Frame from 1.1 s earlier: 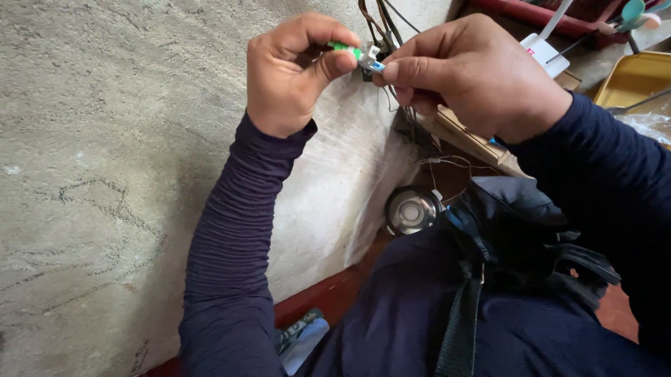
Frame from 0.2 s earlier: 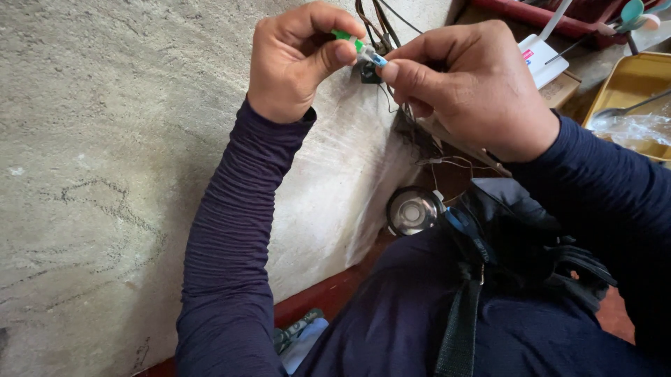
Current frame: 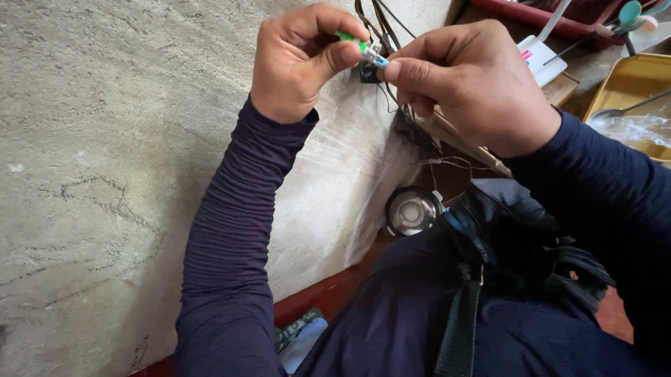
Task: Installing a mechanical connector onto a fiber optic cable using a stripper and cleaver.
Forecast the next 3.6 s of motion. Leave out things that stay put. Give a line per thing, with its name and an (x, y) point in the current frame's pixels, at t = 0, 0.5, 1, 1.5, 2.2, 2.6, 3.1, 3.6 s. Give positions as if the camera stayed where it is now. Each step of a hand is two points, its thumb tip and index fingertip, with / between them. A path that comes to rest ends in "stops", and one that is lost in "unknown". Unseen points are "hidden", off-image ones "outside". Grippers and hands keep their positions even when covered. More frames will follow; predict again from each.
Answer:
green fiber optic connector: (353, 42) (365, 64) (404, 58) (448, 133) (487, 201) (447, 190) (448, 199) (570, 202)
left hand: (360, 52)/(360, 37) (377, 76)/(370, 60) (410, 80)/(425, 67) (461, 200)/(450, 202) (484, 205)/(473, 206) (448, 195)/(442, 193) (495, 216)/(476, 185) (563, 207)/(553, 197)
right hand: (390, 69)/(395, 88) (391, 76)/(396, 99) (421, 99)/(416, 99) (471, 199)/(472, 189) (531, 194)/(534, 186) (564, 165)/(569, 168) (616, 202)/(623, 208) (588, 288)/(572, 272)

